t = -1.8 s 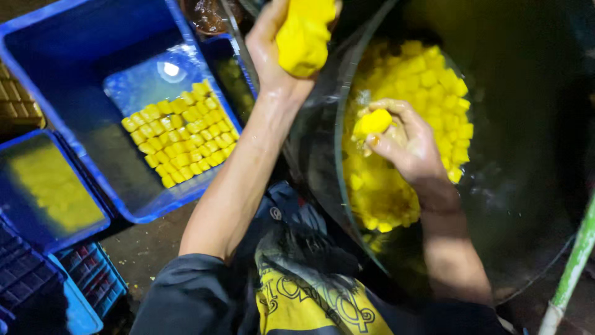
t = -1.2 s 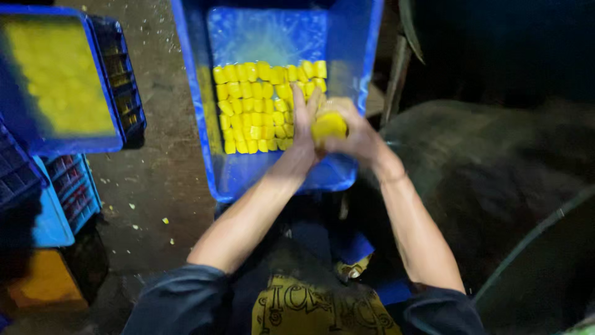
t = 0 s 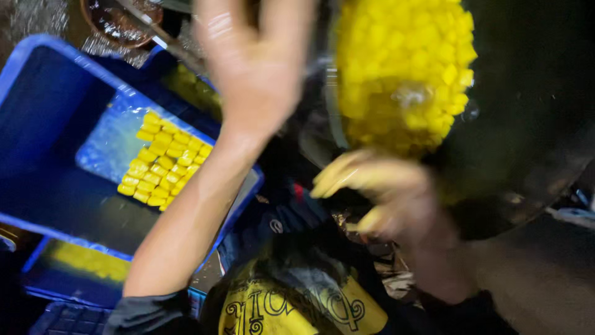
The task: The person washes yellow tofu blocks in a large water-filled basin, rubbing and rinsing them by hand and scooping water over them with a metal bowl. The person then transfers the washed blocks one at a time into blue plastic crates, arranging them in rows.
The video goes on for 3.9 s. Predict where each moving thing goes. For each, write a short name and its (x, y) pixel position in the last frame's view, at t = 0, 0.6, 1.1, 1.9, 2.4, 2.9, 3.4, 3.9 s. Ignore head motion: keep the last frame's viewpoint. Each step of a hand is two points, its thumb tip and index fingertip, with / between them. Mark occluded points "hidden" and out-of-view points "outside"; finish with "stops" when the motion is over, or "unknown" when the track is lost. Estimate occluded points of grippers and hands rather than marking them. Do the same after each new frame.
stack of yellow tofu blocks: hidden hidden hidden (387, 44) outside (313, 77) (197, 177) (79, 152)
left hand: (297, 12)/outside (331, 128)/(327, 126) (359, 88)/(352, 81) (383, 30)/(382, 24) outside unknown
right hand: (360, 221)/(342, 184) (361, 103)/(367, 95) (387, 17)/(395, 23) (397, 45)/(401, 35) (384, 71)/(388, 67) (381, 111)/(370, 94) (199, 213)/(151, 171) (74, 168)/(75, 143)

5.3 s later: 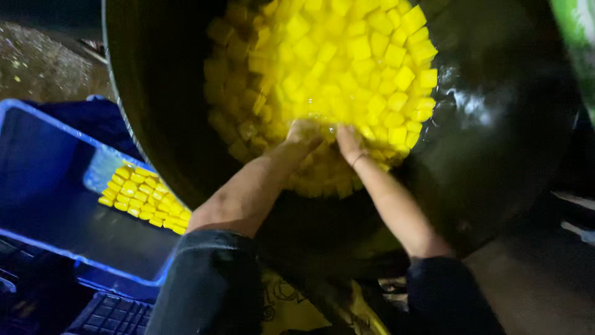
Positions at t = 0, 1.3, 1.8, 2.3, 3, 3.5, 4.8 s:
stack of yellow tofu blocks: hidden (324, 65) (323, 28) (140, 53) (149, 183) (120, 134) hidden
left hand: (315, 141)/(317, 139) (318, 46)/(325, 41) (307, 8)/outside (85, 48)/(86, 18) (123, 176)/(148, 146) (82, 136)/(114, 132) (311, 138)/(309, 141)
right hand: (337, 124)/(337, 121) (331, 67)/(332, 56) (342, 82)/(348, 63) (290, 118)/(284, 98) (126, 206)/(116, 187) (108, 145)/(105, 125) (336, 125)/(337, 125)

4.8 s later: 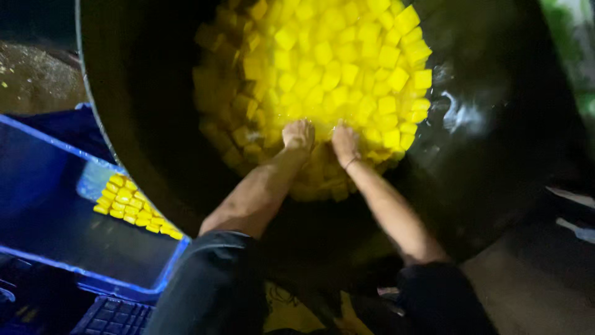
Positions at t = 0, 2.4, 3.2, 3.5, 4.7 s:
right hand: (336, 124)/(337, 124) (278, 133)/(264, 117) (64, 207)/(70, 201) (70, 209)/(58, 184) (336, 145)/(338, 136)

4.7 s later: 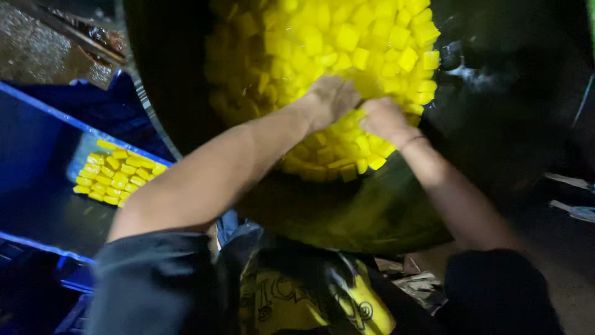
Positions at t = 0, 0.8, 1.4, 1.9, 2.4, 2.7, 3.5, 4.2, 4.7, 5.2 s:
stack of yellow tofu blocks: hidden hidden (334, 43) outside (201, 76) (117, 131) (66, 122) hidden hidden hidden
yellow tofu block: hidden hidden hidden hidden (290, 87) (124, 205) hidden hidden hidden hidden
left hand: (350, 106)/(353, 104) (319, 87)/(325, 78) (326, 29)/(335, 23) outside unknown
right hand: (357, 119)/(359, 111) (339, 54)/(343, 35) (343, 44)/(346, 34) (335, 25)/(339, 24) (292, 90)/(278, 76) (127, 227)/(113, 186) (60, 134)/(68, 109) (141, 229)/(134, 207) (345, 119)/(351, 115) (322, 124)/(319, 118)

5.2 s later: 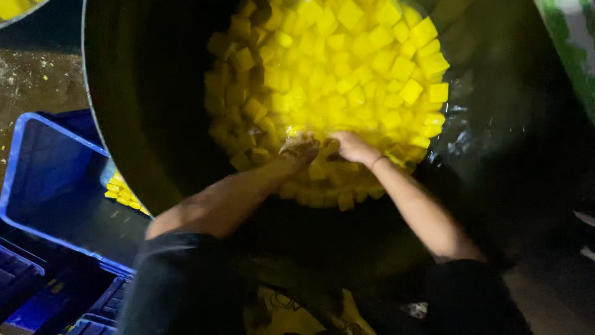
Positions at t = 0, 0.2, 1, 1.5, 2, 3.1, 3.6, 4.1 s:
stack of yellow tofu blocks: hidden hidden (324, 75) (322, 30) hidden (109, 169) hidden hidden
left hand: (316, 151)/(313, 144) (297, 122)/(300, 120) (318, 56)/(327, 50) (299, 11)/outside unknown
right hand: (326, 149)/(324, 142) (327, 86)/(334, 76) (335, 82)/(338, 69) (345, 86)/(360, 80) (259, 153)/(247, 134) (97, 183)/(99, 163) (151, 198)/(155, 183) (277, 217)/(278, 194)

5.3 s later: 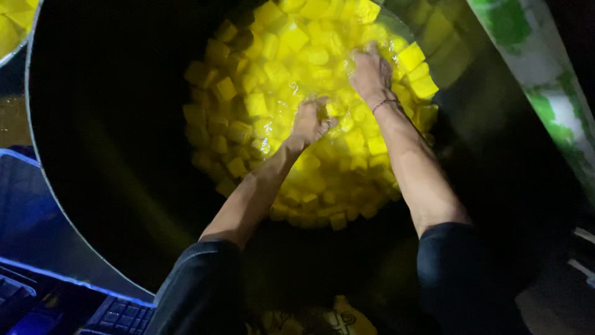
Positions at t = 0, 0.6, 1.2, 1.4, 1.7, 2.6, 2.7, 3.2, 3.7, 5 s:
stack of yellow tofu blocks: hidden (324, 93) (183, 107) (82, 117) (91, 181) (67, 165) (86, 159) hidden hidden hidden
left hand: (334, 118)/(333, 99) (317, 78)/(329, 66) unknown
right hand: (351, 72)/(350, 54) (331, 102)/(336, 86) (267, 82)/(269, 69) (253, 97)/(251, 79) (164, 246)/(144, 209) (62, 176)/(61, 156) (69, 169)/(68, 147) (143, 236)/(142, 214) (305, 211)/(316, 193) (323, 68)/(324, 54)

